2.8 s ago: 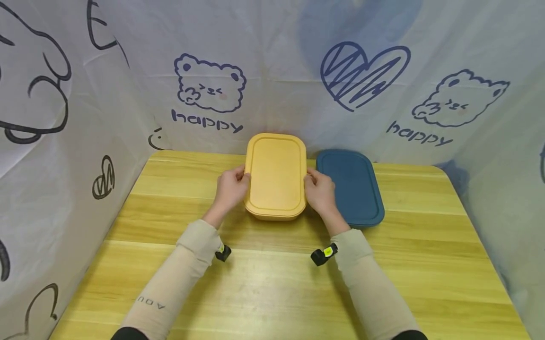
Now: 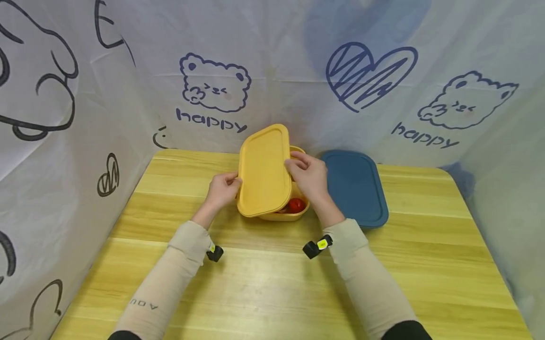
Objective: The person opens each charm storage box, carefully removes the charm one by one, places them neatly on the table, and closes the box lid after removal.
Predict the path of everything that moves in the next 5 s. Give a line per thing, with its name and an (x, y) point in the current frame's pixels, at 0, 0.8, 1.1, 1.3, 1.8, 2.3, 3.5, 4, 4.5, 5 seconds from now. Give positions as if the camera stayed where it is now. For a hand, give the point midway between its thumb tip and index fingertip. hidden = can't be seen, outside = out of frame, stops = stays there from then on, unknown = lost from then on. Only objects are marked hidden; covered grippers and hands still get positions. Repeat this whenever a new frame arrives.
yellow box lid: (265, 170) (256, 174) (255, 177) (254, 177) (254, 180) (252, 181) (243, 187) (233, 182) (222, 177) (214, 176)
left hand: (240, 174) (238, 182) (238, 185) (239, 185) (241, 164) (251, 148) (242, 155) (221, 151) (200, 149) (190, 150)
right hand: (285, 157) (271, 159) (266, 162) (264, 162) (261, 164) (257, 165) (248, 167) (253, 173) (253, 176) (249, 179)

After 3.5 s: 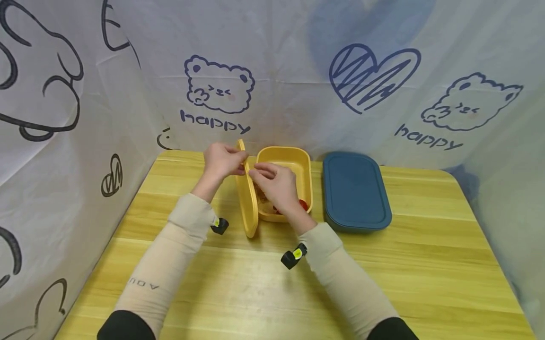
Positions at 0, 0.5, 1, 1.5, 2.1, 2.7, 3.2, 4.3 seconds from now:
yellow box lid: (246, 188) (236, 182) (225, 177) (216, 176) (217, 175) (210, 183) (196, 186) (169, 194)
left hand: (246, 156) (224, 152) (204, 150) (194, 151) (190, 156) (185, 167) (175, 171) (153, 180)
right hand: (251, 168) (256, 174) (256, 177) (252, 180) (252, 179) (243, 184) (229, 191) (201, 203)

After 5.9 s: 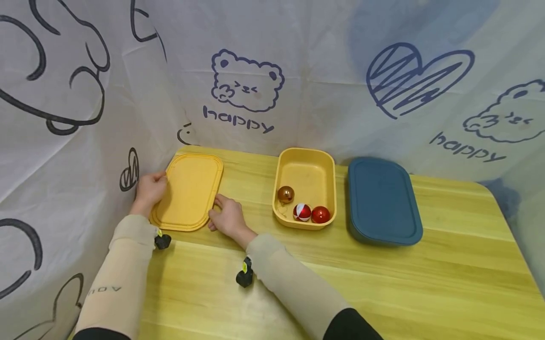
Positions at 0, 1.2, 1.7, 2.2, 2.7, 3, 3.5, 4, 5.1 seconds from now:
left hand: (169, 173) (182, 165) (232, 162) (287, 173) (327, 182) (345, 185) (350, 190) (352, 199) (350, 196)
right hand: (214, 200) (222, 193) (267, 173) (318, 172) (359, 179) (380, 182) (411, 189) (414, 199) (411, 200)

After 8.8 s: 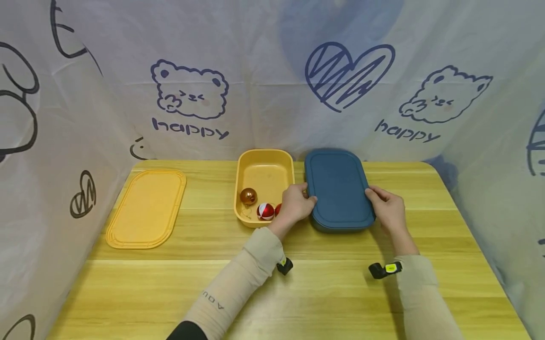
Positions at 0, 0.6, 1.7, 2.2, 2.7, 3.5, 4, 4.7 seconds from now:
dark blue box lid: (339, 186) (339, 186) (334, 182) (321, 181) (310, 179) (284, 175) (266, 175) (245, 179)
left hand: (308, 188) (308, 186) (299, 184) (287, 184) (277, 184) (252, 183) (237, 184) (224, 191)
right hand: (362, 186) (362, 185) (358, 179) (346, 178) (336, 173) (308, 167) (288, 167) (263, 171)

